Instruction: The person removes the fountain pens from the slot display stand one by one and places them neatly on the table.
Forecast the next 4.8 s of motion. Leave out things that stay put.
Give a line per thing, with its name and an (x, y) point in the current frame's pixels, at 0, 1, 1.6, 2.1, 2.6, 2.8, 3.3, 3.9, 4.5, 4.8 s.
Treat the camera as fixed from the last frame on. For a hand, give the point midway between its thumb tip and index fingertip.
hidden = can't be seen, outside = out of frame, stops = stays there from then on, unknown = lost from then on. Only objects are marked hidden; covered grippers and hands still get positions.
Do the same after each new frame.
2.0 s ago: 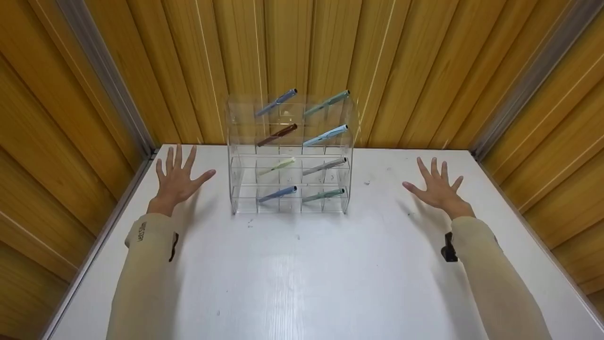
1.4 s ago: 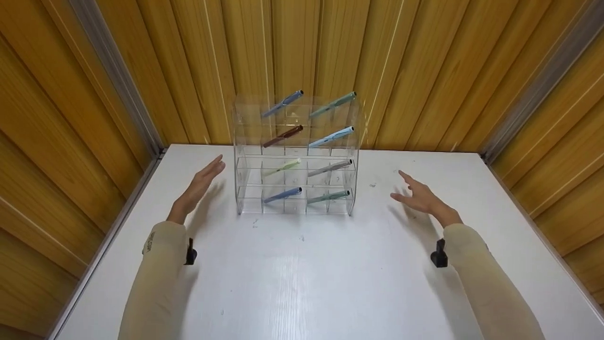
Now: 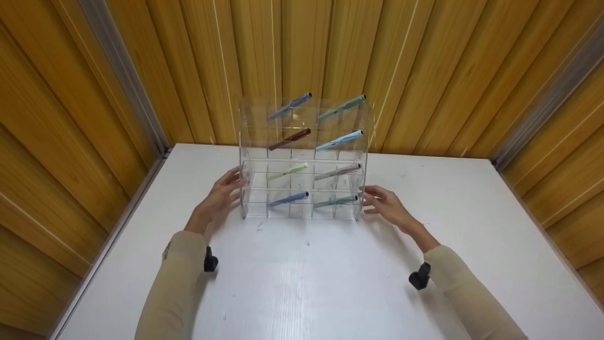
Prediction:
green fountain pen: (336, 201) (336, 201) (336, 201) (336, 201) (341, 199) (344, 195) (348, 190) (354, 189) (361, 192) (372, 192)
right hand: (368, 195) (360, 205) (349, 202) (345, 201) (351, 198) (353, 196) (359, 189) (366, 189) (376, 186) (386, 186)

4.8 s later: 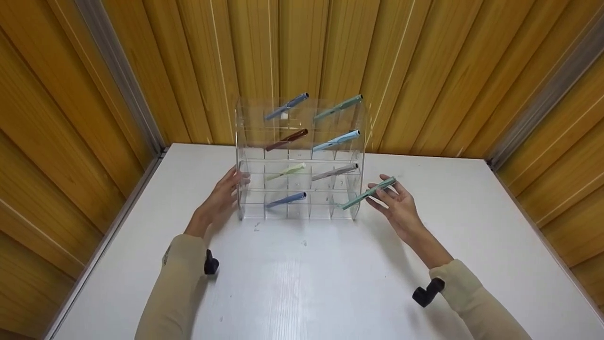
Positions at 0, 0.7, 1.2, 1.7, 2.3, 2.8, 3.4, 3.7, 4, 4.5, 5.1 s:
green fountain pen: (369, 193) (385, 198) (397, 205) (398, 208) (389, 215) (380, 216) (372, 223) (369, 227) stops
right hand: (382, 186) (398, 188) (408, 191) (407, 194) (396, 200) (385, 202) (376, 210) (374, 214) stops

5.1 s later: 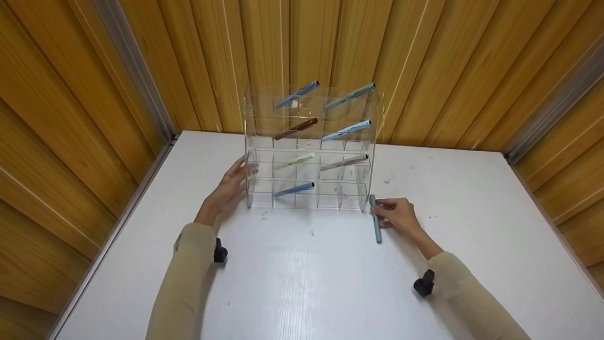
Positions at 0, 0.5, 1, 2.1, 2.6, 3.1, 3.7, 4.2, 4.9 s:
right hand: (378, 208) (386, 206) (382, 209) (341, 196) (329, 194) (318, 193) (309, 190) (304, 191) (309, 184)

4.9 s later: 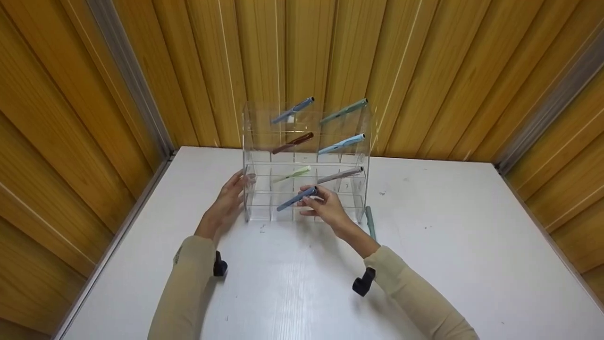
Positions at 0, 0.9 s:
blue fountain pen: (297, 198) (323, 191)
right hand: (307, 197) (336, 183)

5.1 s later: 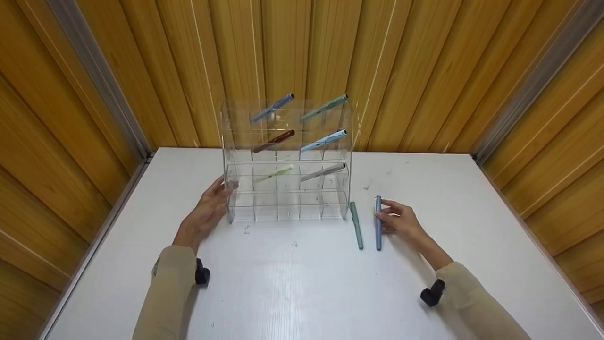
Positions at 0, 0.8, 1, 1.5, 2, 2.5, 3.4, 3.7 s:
right hand: (383, 211) (371, 213) (371, 214) (373, 214) (380, 206) (373, 204) (351, 185) (347, 176)

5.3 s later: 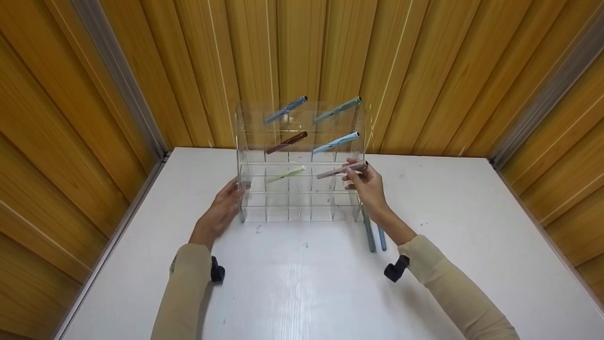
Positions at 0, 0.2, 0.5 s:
pinkish-grey fountain pen: (342, 170) (348, 168) (356, 168)
right hand: (352, 168) (359, 166) (369, 164)

